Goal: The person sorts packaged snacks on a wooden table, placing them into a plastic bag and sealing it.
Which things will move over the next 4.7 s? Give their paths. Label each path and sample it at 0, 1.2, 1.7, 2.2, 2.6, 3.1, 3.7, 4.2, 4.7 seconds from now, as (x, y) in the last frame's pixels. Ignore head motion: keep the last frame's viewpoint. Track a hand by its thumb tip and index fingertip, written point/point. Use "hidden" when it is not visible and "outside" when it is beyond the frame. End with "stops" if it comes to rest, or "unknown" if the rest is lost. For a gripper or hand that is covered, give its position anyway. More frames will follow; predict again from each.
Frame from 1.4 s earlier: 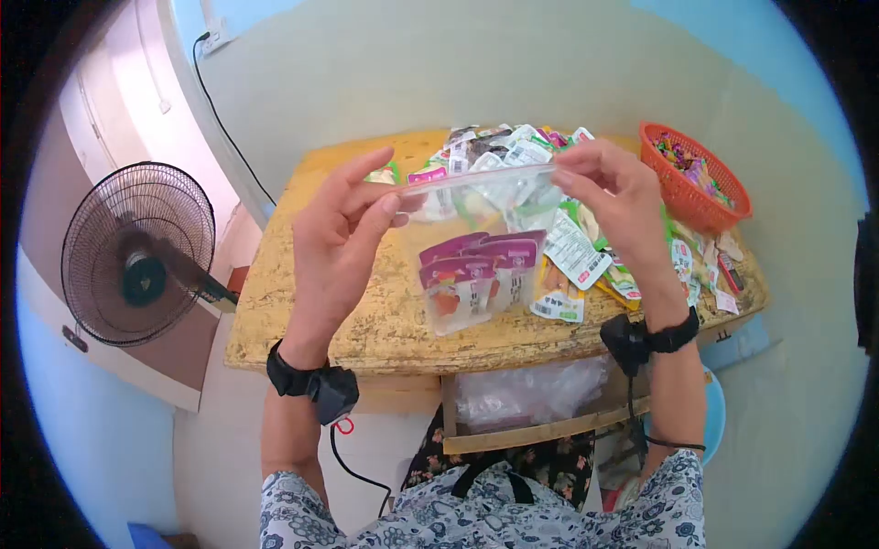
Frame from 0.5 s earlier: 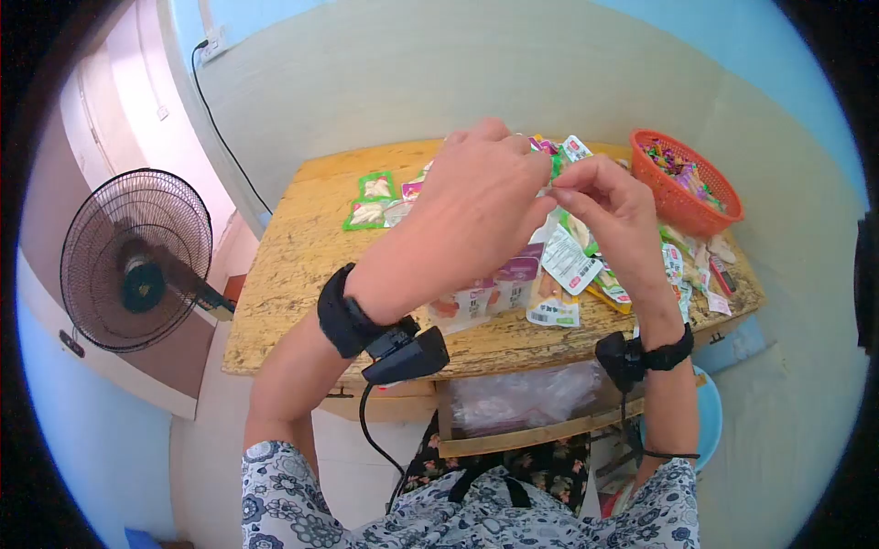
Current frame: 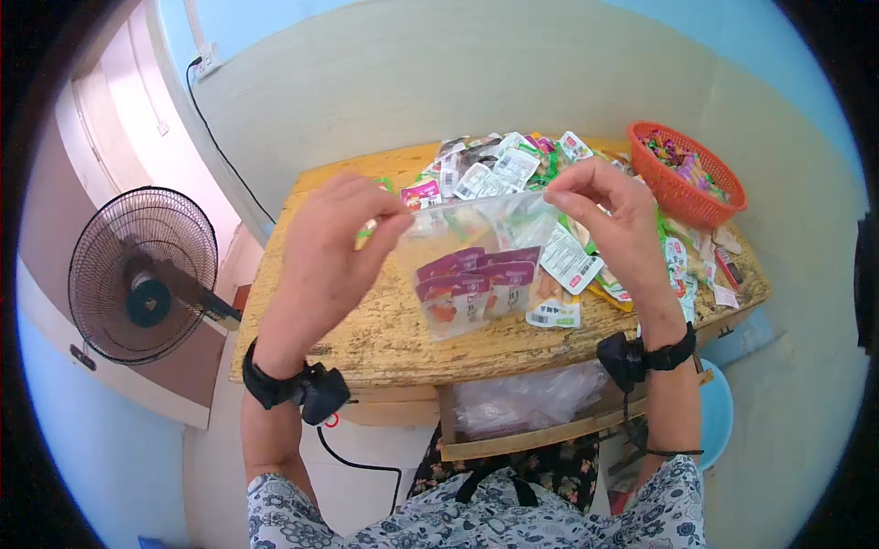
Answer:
clear zip bag filled with purple snack packets: (477, 268) (471, 273) (479, 268) (484, 273) (487, 272) (479, 264) (479, 296) (467, 304) (593, 254)
left hand: (400, 222)/(390, 216) (411, 238)/(398, 232) (418, 235)/(405, 227) (487, 215)/(476, 208) (447, 241)/(444, 226) (405, 237)/(421, 243) (416, 286)/(435, 278) (415, 291)/(435, 288) (438, 316)/(438, 295)
right hand: (557, 198)/(561, 194) (490, 209)/(494, 197) (562, 199)/(557, 193) (518, 213)/(521, 188) (569, 212)/(566, 210) (556, 206)/(552, 214) (533, 264)/(531, 256) (478, 303)/(491, 288) (633, 244)/(624, 259)

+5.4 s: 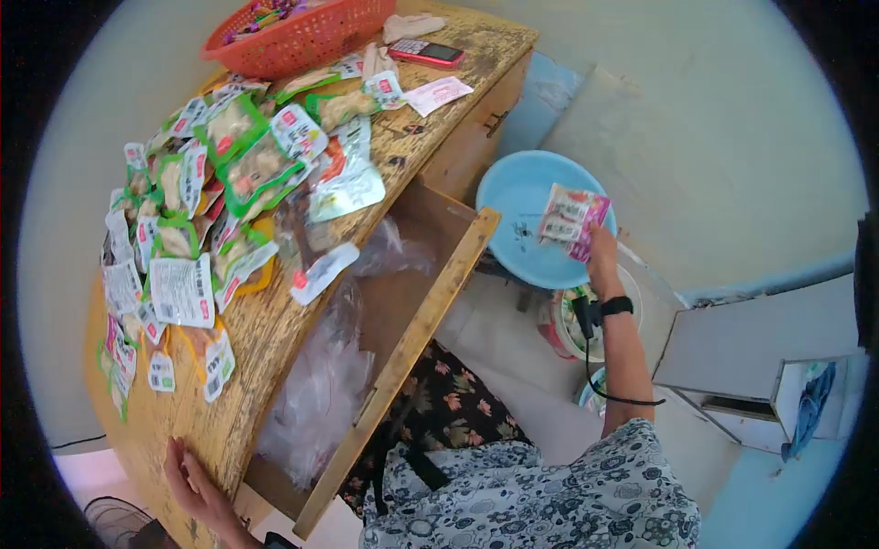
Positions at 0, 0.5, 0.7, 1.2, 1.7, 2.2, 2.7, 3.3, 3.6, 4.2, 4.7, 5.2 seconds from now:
clear zip bag filled with purple snack packets: (573, 221) (571, 235) (578, 244) (571, 246) (563, 261) stops
clear zip bag with red seal strip: hidden hidden hidden hidden hidden (299, 421) (303, 411) (288, 437) (293, 438) (237, 502) (201, 518) outside
left hand: (183, 459)/(169, 441) (189, 453)/(176, 438) (192, 447)/(178, 437) (194, 461)/(178, 444) (191, 467)/(172, 450) (191, 471)/(174, 457) (194, 479)/(178, 466) (274, 525)/(266, 461) (279, 481)/(287, 463) (239, 545)/(238, 530) outside/(191, 546) outside
right hand: (590, 218)/(582, 227) (580, 232)/(574, 244) (582, 236)/(582, 249) (586, 232)/(592, 225) (484, 245)/(482, 226) (330, 403)/(321, 402) (339, 386)/(315, 377) (338, 512)/(320, 510) (326, 532)/(305, 538) (277, 516)/(233, 476) (253, 532)/(213, 515) outside

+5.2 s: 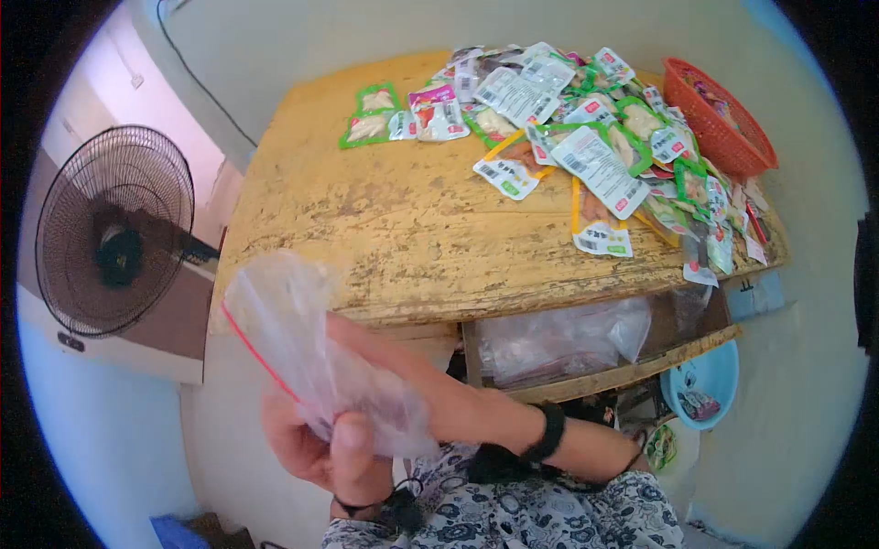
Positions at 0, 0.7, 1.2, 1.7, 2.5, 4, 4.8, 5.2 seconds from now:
clear zip bag with red seal strip: (323, 357) (436, 233) (435, 240) (451, 242) (479, 245) (472, 235) (459, 244) (404, 224)
pink and white snack packet: (600, 172) (600, 172) (590, 163) (648, 152) (598, 249) (559, 315) (519, 287) (510, 283)
left hand: (338, 422)/(307, 369) (462, 254)/(468, 249) (479, 274)/(474, 262) (497, 271)/(478, 269) (517, 263)/(501, 270) (508, 284)/(494, 276) (518, 309)/(502, 295) (485, 300)/(474, 298)
right hand: (332, 394)/(302, 335) (621, 218)/(619, 205) (613, 199)/(628, 184) (700, 174)/(691, 175) (597, 289)/(610, 268) (617, 302)/(621, 261) (568, 286)/(566, 268) (557, 292)/(558, 278)

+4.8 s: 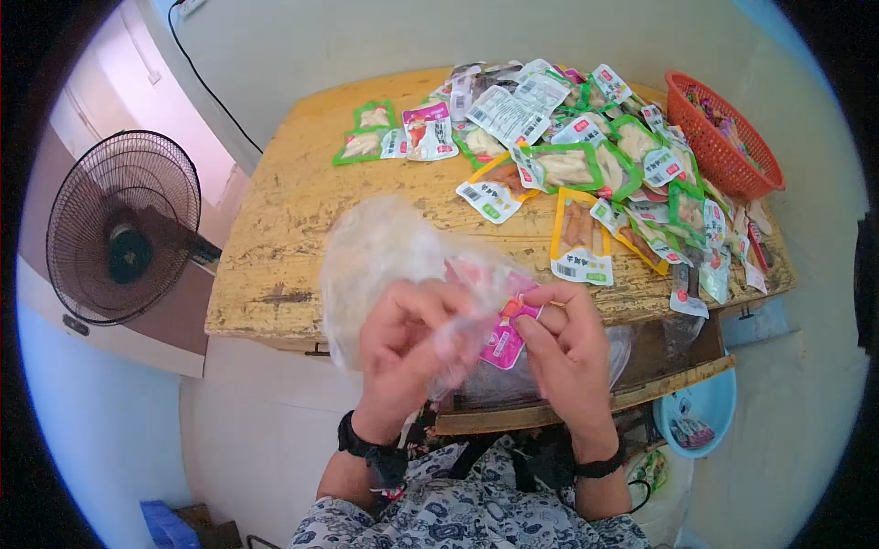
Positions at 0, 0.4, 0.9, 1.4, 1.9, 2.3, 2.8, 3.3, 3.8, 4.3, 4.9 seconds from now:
clear zip bag with red seal strip: (405, 274) (363, 251) (410, 251) (436, 242) (445, 246) (446, 249) (439, 245) (430, 241) (436, 245) (447, 255) (447, 260)
pink and white snack packet: (483, 313) (472, 308) (453, 280) (461, 274) (467, 279) (468, 282) (456, 276) (436, 271) (450, 277) (468, 287) (469, 289)
pink and white snack packet: (507, 117) (507, 117) (507, 117) (507, 117) (507, 117) (507, 117) (507, 117) (499, 112) (547, 164) (611, 259) (600, 264)
left hand: (459, 340)/(445, 325) (434, 327)/(424, 324) (423, 301)/(434, 296) (433, 294)/(443, 296) (431, 291)/(441, 300) (438, 293)/(445, 300) (443, 301)/(448, 305) (440, 309)/(446, 308) (437, 299)/(443, 303) stops
right hand: (525, 317)/(525, 298) (515, 321)/(517, 307) (490, 301)/(485, 265) (643, 282)/(639, 269) (755, 284)/(752, 278) (706, 239)/(704, 226) (593, 140)/(594, 137) (521, 127)/(530, 107) (605, 196)/(605, 194) (577, 327)/(579, 312) (615, 254)/(623, 200)

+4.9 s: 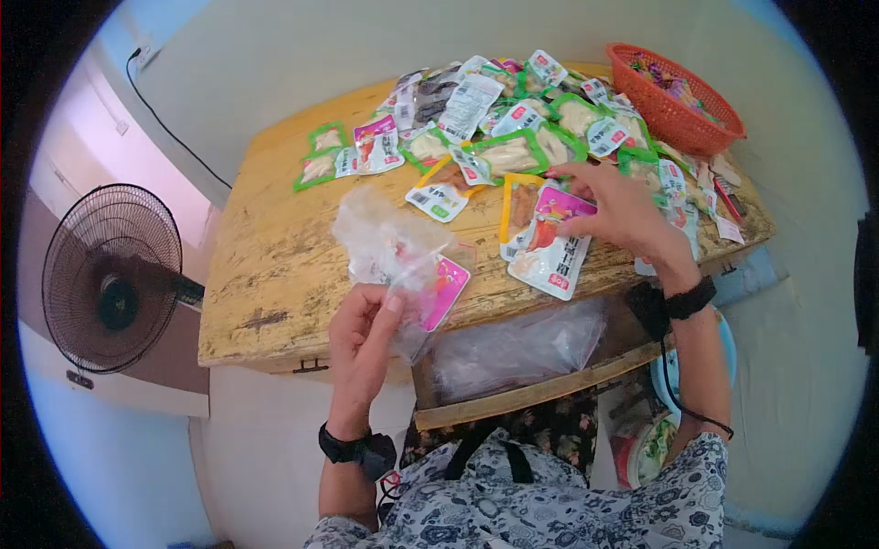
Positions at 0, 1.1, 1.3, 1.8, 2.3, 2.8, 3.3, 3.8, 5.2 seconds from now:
clear zip bag with red seal strip: (394, 261) (392, 274) (392, 281) (409, 285) (401, 294) (400, 263) (420, 282) (421, 273) (414, 280)
pink and white snack packet: (419, 284) (423, 282) (418, 278) (421, 311) (425, 339) (415, 274) (423, 318) (439, 311) (436, 308)
pink and white snack packet: (554, 242) (491, 316) (468, 311) (419, 299) (414, 294) (409, 245) (423, 260) (422, 258) (423, 248)
left hand: (395, 298)/(402, 302) (477, 318)/(471, 312) (486, 317)/(480, 304) (463, 361)/(442, 319) (403, 366)/(381, 296) (422, 315)/(394, 247) (434, 361)/(439, 284) (444, 346)/(443, 272) (428, 313)/(396, 259)
right hand: (565, 229)/(565, 175) (515, 300)/(514, 294) (505, 305)/(507, 293) (461, 299)/(458, 260) (443, 322)/(425, 292) (458, 240)/(446, 225) (482, 286)/(455, 260) (517, 264)/(498, 248) (480, 90)/(472, 84)

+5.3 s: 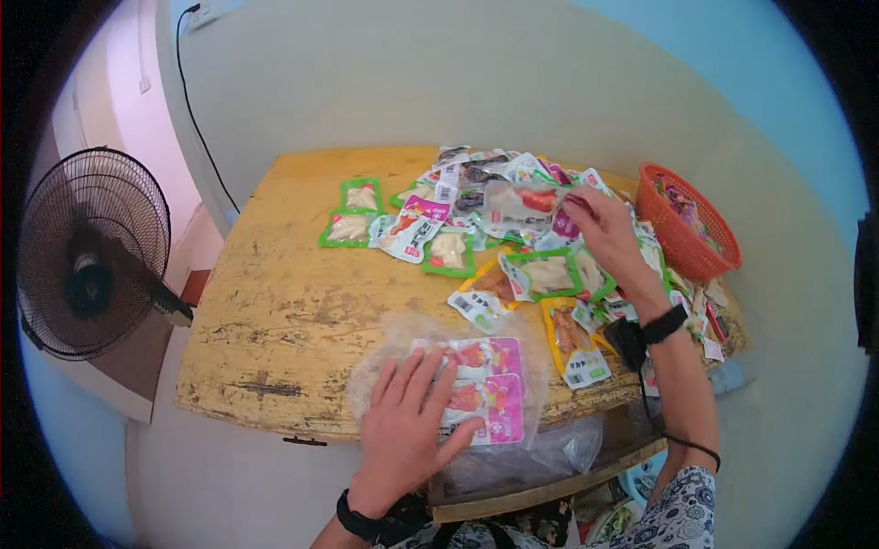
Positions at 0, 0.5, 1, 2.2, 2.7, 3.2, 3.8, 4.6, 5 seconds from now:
clear zip bag with red seal strip: (446, 382) (446, 382) (457, 381) (460, 374) (462, 376) (501, 386) stops
pink and white snack packet: (529, 207) (617, 334) (570, 404) (481, 367) (464, 375) stops
pink and white snack packet: (413, 228) (413, 228) (413, 228) (413, 228) (413, 228) (413, 228) (420, 233) (578, 454) (578, 472)
left hand: (473, 422)/(452, 367) (457, 418)/(455, 365) (544, 430)/(534, 397) (513, 430)/(520, 421) (521, 442)/(529, 427) (419, 216)/(412, 222) (424, 250)/(407, 202) (534, 482)/(615, 401) (543, 497)/(596, 442)
right hand: (566, 207)/(566, 207) (644, 352)/(642, 345) (605, 408)/(598, 396) (533, 376)/(531, 328) (518, 358)/(525, 305) (576, 431)/(574, 412) (566, 443)/(559, 436) (617, 457)/(623, 410) (581, 485)/(581, 465)

